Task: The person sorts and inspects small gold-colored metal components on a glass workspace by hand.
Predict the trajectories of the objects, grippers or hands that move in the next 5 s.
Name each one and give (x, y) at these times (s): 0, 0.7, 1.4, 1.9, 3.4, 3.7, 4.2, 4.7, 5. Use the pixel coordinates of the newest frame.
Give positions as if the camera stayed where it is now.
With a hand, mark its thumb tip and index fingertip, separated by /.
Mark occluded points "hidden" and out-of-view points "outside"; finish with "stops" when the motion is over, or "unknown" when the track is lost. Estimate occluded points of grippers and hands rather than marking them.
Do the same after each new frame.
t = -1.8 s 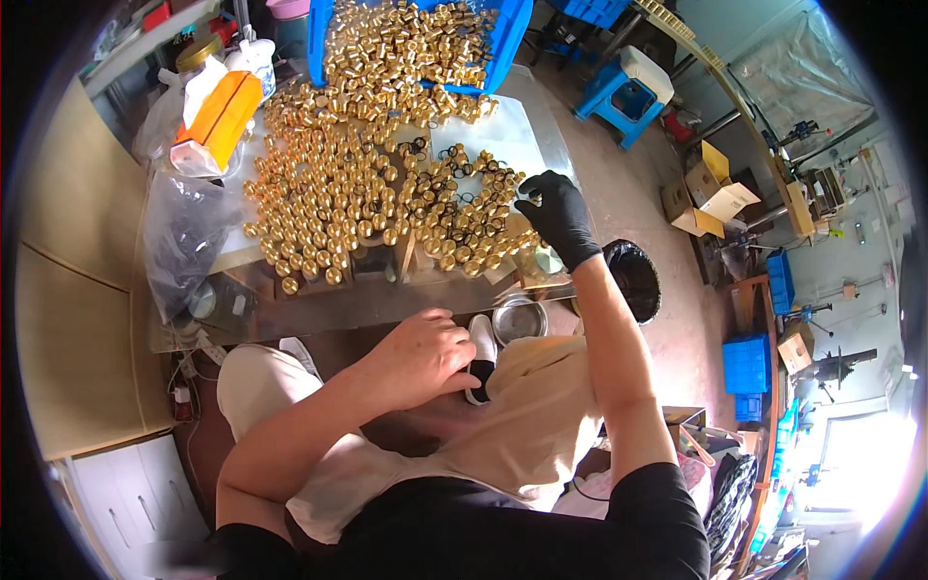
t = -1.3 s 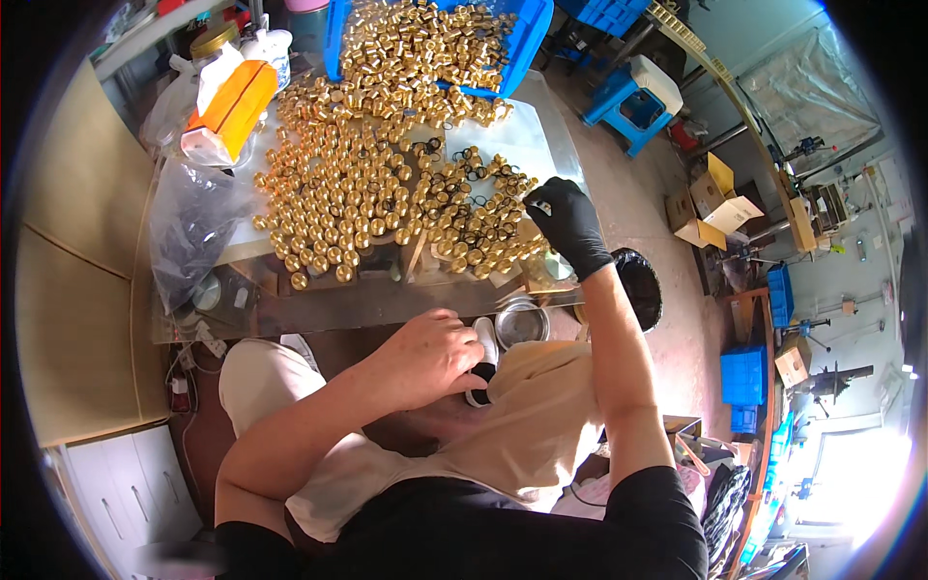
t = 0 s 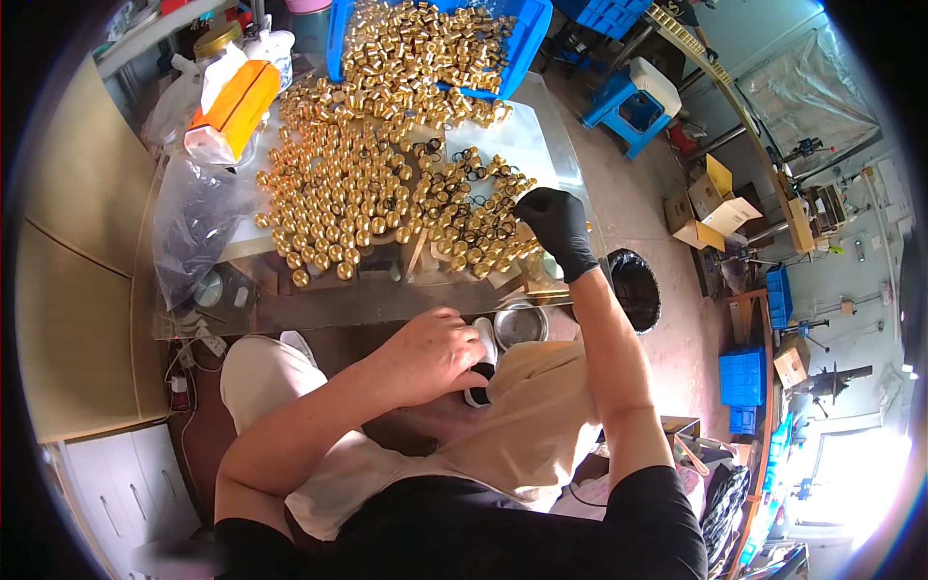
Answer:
small gold cap: (515, 212) (533, 212) (539, 213) hidden hidden hidden hidden hidden hidden
small gold cap: hidden hidden hidden (512, 192) (551, 199) (549, 198) (549, 198) (549, 198) hidden
right hand: (516, 210)/(521, 208) (535, 211)/(539, 205) (537, 222)/(547, 212) (509, 195)/(521, 192) (544, 218)/(552, 210) (560, 211)/(564, 203) (549, 217)/(551, 208) (550, 198)/(556, 186) (493, 177)/(496, 155)

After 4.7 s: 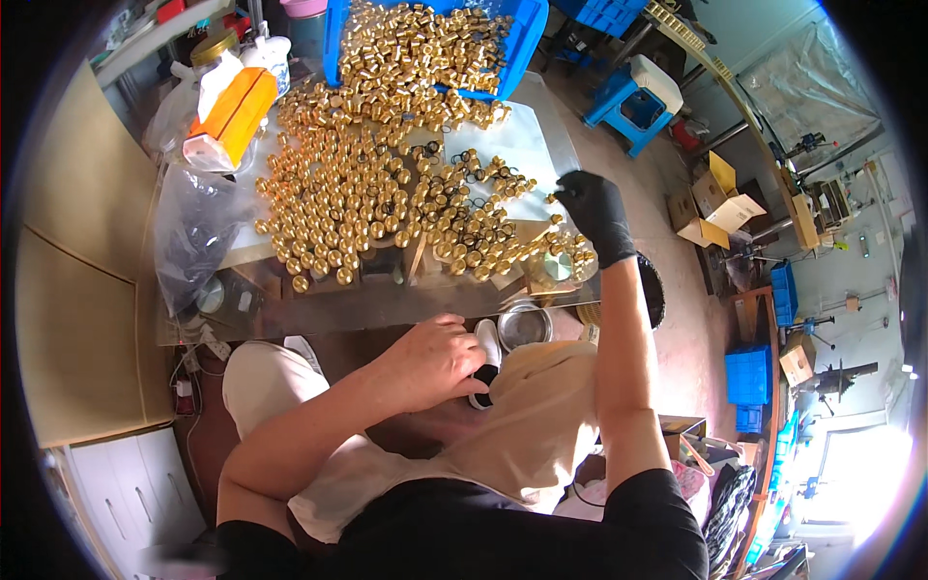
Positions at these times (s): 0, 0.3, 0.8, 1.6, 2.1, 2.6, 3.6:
right hand: (553, 199)/(559, 186) (495, 179)/(497, 157) (512, 183)/(508, 173) (540, 189)/(536, 187) (523, 185)/(526, 182) (531, 191)/(533, 190) (536, 200)/(542, 194)

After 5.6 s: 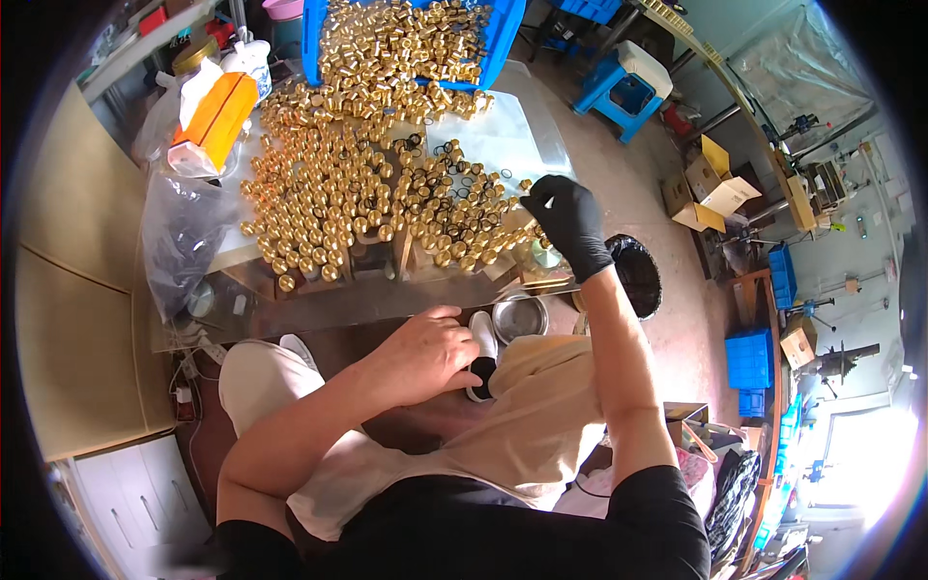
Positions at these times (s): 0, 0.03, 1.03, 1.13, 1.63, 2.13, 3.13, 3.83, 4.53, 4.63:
right hand: (526, 204)/(535, 195) (517, 207)/(528, 201) (520, 192)/(520, 187) (519, 188)/(519, 185) (519, 191)/(521, 191) (518, 202)/(524, 196) (507, 197)/(513, 196) (523, 202)/(526, 191) (509, 183)/(510, 180) (504, 181)/(507, 178)

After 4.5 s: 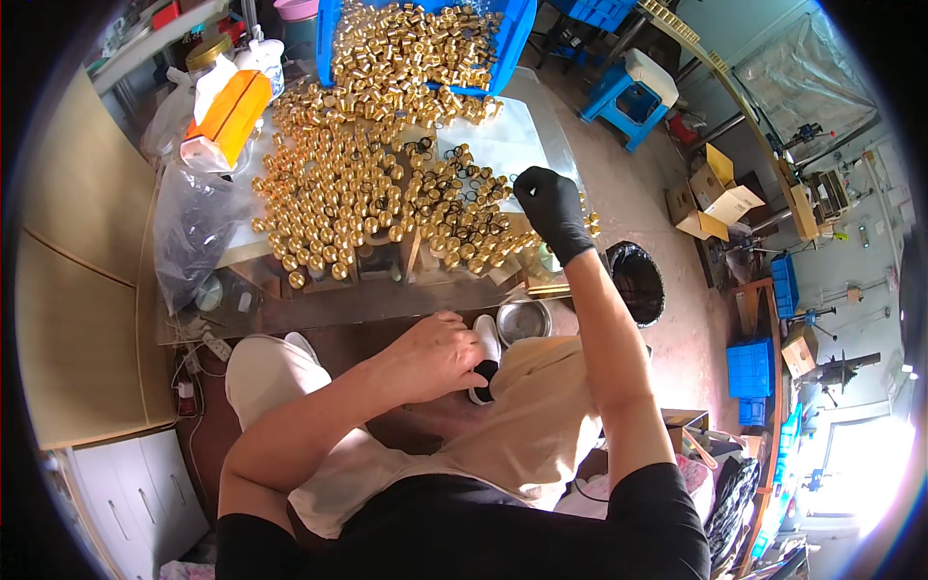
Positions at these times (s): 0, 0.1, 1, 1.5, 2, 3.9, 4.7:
right hand: (518, 189)/(519, 186) (513, 186)/(516, 183) (516, 208)/(522, 202) (526, 206)/(529, 193) (508, 212)/(512, 210) (528, 208)/(531, 205) (501, 194)/(512, 192)

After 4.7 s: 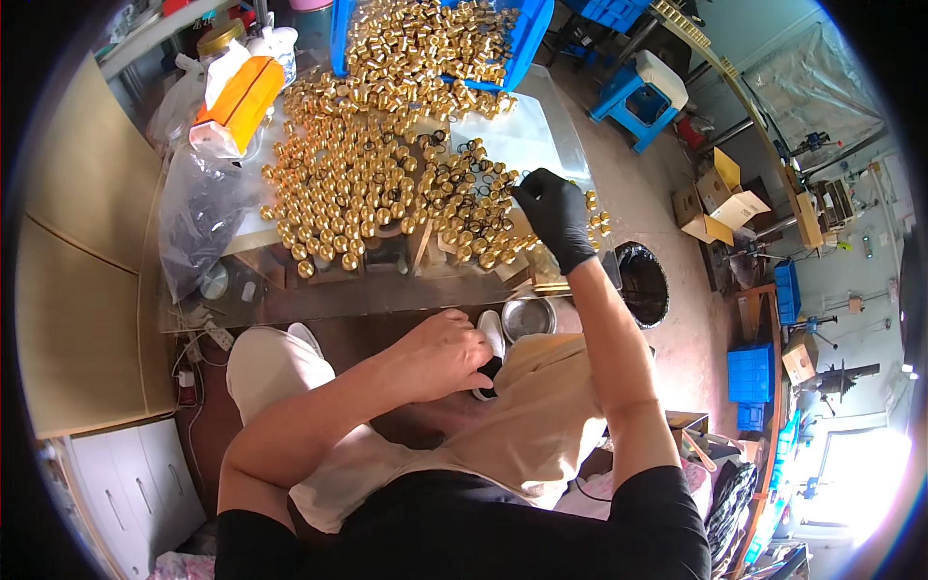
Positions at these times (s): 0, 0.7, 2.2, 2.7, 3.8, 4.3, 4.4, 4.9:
right hand: (514, 190)/(524, 188) (529, 204)/(536, 197) (509, 185)/(518, 182) (525, 192)/(528, 188) (559, 197)/(561, 193) (556, 255)/(580, 198) (550, 247)/(577, 194) (572, 202)/(584, 193)

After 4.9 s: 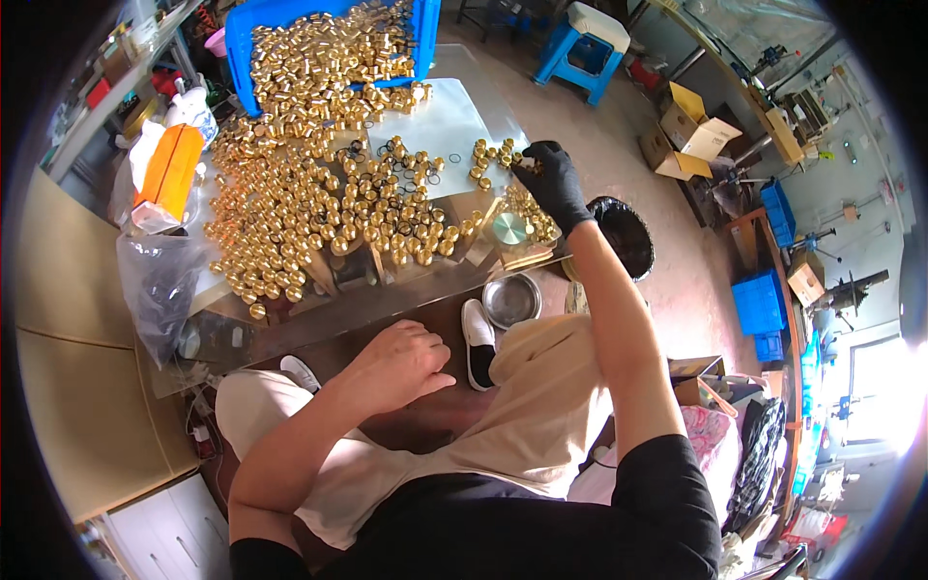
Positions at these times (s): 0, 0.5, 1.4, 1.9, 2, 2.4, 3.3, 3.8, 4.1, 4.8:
pile of gold caps with black rings: (399, 207) (399, 207) (399, 207) (399, 207) (399, 207) (440, 196) (413, 194) (403, 195) (417, 197) (413, 199)
large pile of gold caps: (276, 217) (276, 217) (276, 217) (276, 217) (276, 217) (276, 217) (281, 212) (303, 217) (312, 217) (315, 216)
handful of gold caps: (499, 161) (495, 159) (524, 151) hidden hidden hidden hidden hidden hidden hidden
left hand: (449, 386)/(432, 372) (446, 387)/(425, 373) (441, 380)/(422, 369) (438, 282)/(417, 235) (436, 259)/(414, 189) (456, 228)/(423, 152) (387, 219)/(376, 140) (388, 177)/(375, 118) (416, 179)/(414, 126) (428, 157)/(418, 114)
right hand: (513, 171)/(524, 158) (494, 177)/(505, 127) (515, 151)/(520, 143) (495, 211)/(506, 150) (472, 243)/(470, 168) (468, 218)/(475, 151) (444, 141)/(433, 127) (446, 140)/(434, 129) (455, 137)/(441, 126) (450, 131)/(438, 115)

